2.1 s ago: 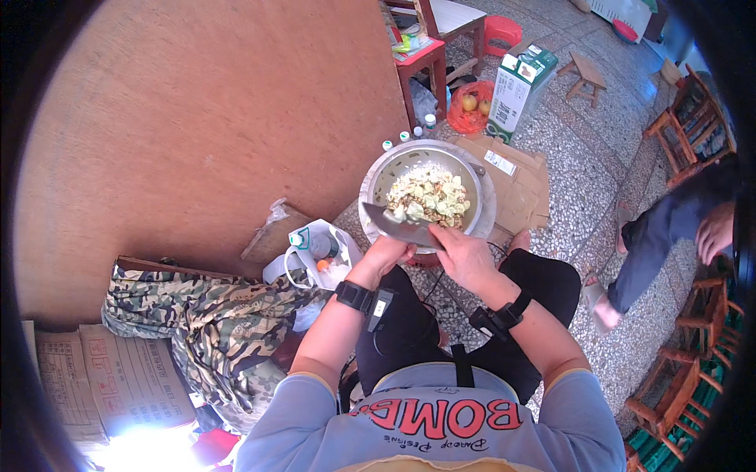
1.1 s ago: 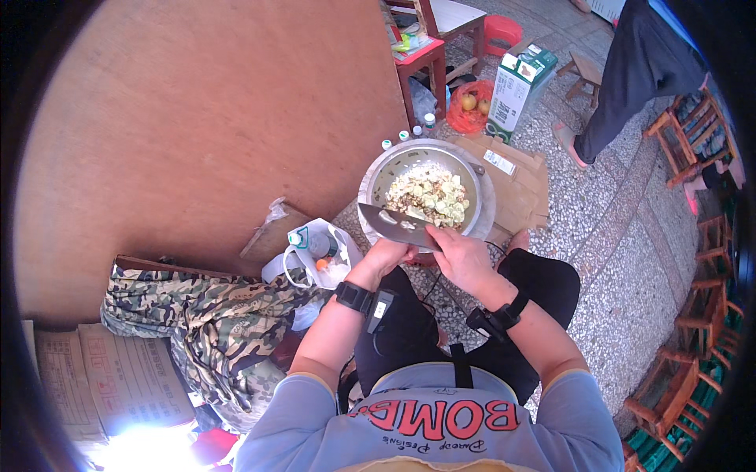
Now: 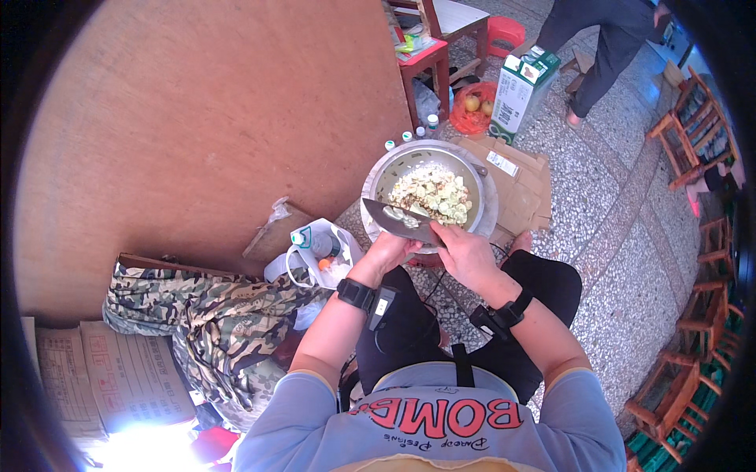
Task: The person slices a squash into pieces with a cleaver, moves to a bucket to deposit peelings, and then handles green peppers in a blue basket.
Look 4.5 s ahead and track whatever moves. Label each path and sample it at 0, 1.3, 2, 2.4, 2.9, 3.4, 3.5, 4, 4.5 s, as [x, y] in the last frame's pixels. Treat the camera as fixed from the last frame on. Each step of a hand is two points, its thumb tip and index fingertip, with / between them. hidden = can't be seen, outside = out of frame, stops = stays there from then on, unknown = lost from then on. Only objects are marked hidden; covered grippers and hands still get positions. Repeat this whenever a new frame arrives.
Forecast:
wooden-handled cleaver: [408, 224] [421, 213] [431, 210] [409, 221] stops
left hand: [415, 220]/[422, 219] [416, 220]/[416, 214] [408, 218]/[408, 213] [405, 214]/[405, 209] [411, 213]/[411, 208] [410, 214]/[411, 208] [409, 211]/[410, 205] [410, 211]/[411, 205] [407, 206]/[407, 200]
right hand: [443, 249]/[438, 226] [451, 243]/[450, 224] [456, 241]/[455, 222] [441, 248]/[438, 226] [442, 246]/[436, 223] [446, 247]/[443, 222] [442, 249]/[437, 223] [448, 243]/[446, 220] [442, 249]/[438, 221]

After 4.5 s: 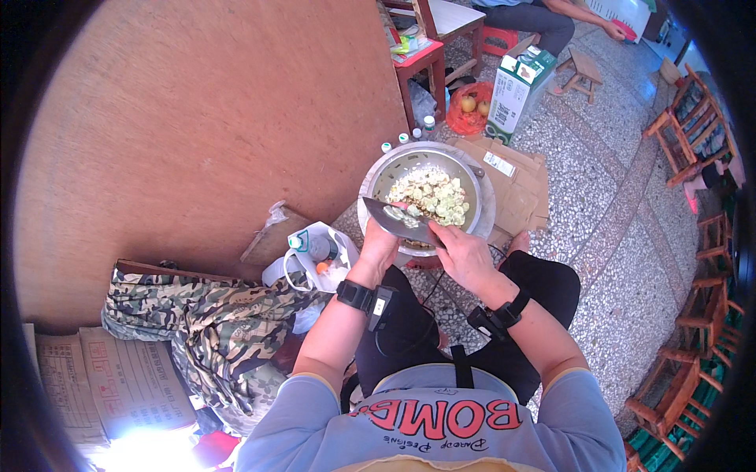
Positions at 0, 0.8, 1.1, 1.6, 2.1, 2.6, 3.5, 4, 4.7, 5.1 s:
wooden-handled cleaver: [404, 223] [450, 217] [458, 229] [446, 231] [449, 230] [451, 250] [520, 243] [523, 235] [489, 199] [433, 176]
left hand: [404, 209]/[404, 203] [433, 210]/[412, 186] [452, 217]/[419, 174] [444, 204]/[413, 168] [431, 200]/[406, 176] [420, 188]/[397, 180] [422, 216]/[421, 204] [443, 241]/[449, 241] [462, 285]/[463, 273] [428, 261]/[431, 253]
right hand: [439, 252]/[435, 224] [483, 233]/[481, 217] [498, 238]/[491, 221] [488, 235]/[480, 222] [494, 243]/[489, 218] [496, 258]/[493, 238] [508, 266]/[509, 273] [510, 255]/[507, 258] [493, 258]/[494, 238] [695, 286]/[708, 263]

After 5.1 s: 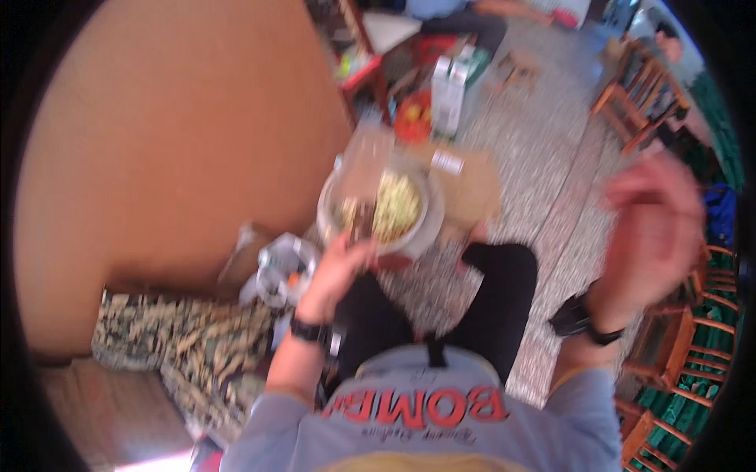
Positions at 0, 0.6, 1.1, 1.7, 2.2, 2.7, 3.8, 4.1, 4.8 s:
wooden-handled cleaver: [365, 169] [317, 187] [294, 199] [325, 175] [331, 176] [343, 166] [486, 63] [555, 22] [640, 56]
left hand: [372, 243]/[375, 238] [338, 250]/[338, 247] [345, 257]/[343, 249] [346, 245]/[345, 243] [348, 242]/[347, 241] [351, 231]/[351, 230] [492, 121]/[487, 125] [560, 69]/[554, 76] [623, 59]/[620, 62]

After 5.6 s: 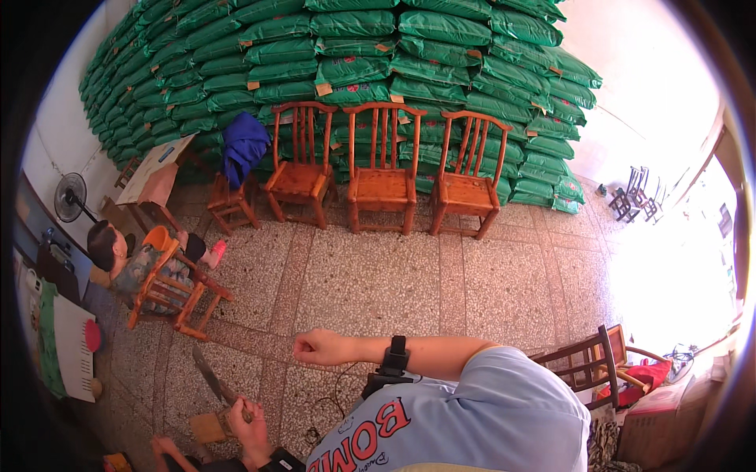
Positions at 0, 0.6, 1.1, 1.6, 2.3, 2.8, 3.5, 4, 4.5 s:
wooden-handled cleaver: [209, 376] [222, 377] [207, 388] [180, 409] [160, 391] [135, 377] [100, 335] [98, 307] [81, 293]
left hand: [237, 402]/[242, 400] [251, 403]/[255, 401] [252, 414]/[258, 413] [223, 421]/[219, 420] [171, 423]/[176, 425] [133, 417]/[131, 415] [88, 370]/[88, 368] [75, 340]/[77, 339] [66, 322]/[67, 321]
right hand: [298, 359]/[301, 355] [305, 350]/[310, 349] [279, 394]/[281, 395] [212, 425]/[218, 433] [169, 383]/[174, 386] [142, 374]/[143, 377] [105, 337]/[105, 337] [101, 308]/[101, 310] [84, 293]/[84, 295]

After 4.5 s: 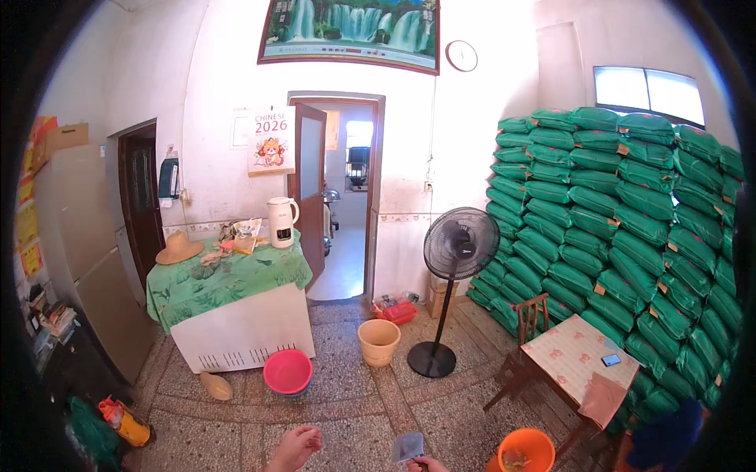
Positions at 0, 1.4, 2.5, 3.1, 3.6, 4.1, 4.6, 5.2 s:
wooden-handled cleaver: [409, 447] [341, 276] [341, 232] [347, 223] [349, 210] [376, 210] [394, 207] [402, 199]
left hand: [310, 431]/[314, 432] [313, 267]/[316, 268] [321, 222]/[323, 223] [329, 214]/[331, 215] [338, 206]/[340, 207] [358, 201]/[360, 202] [371, 199]/[372, 200] [382, 195]/[383, 195]
right hand: [419, 458]/[420, 466] [353, 282]/[349, 287] [346, 234]/[345, 236] [351, 226]/[349, 227] [353, 212]/[352, 213] [379, 216]/[377, 216] [396, 212]/[395, 213] [404, 204]/[403, 205]

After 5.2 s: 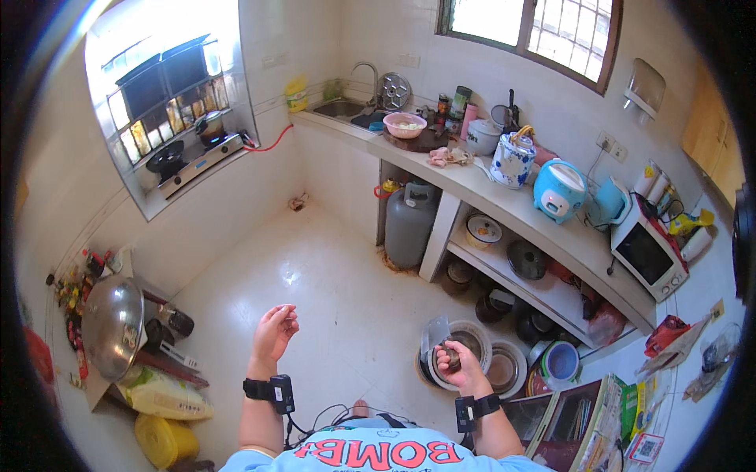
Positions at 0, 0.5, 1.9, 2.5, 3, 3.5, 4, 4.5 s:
wooden-handled cleaver: [438, 334] [441, 220] [451, 151] [467, 164] [461, 162] hidden hidden hidden
pink colander of sliced squash: [404, 125] [404, 125] [401, 121] [433, 139] [436, 135] [436, 135] hidden hidden
left hand: [285, 311]/[291, 311] [335, 214]/[340, 216] [389, 135]/[391, 140] [416, 157]/[422, 160] [434, 176]/[432, 188] [493, 274]/[497, 291] [518, 403]/[508, 412] outside
right hand: [446, 343]/[440, 348] [449, 239]/[442, 247] [460, 180]/[467, 182] [473, 199]/[481, 194] [466, 253]/[480, 255] [416, 350]/[422, 358] [341, 439]/[344, 442] outside

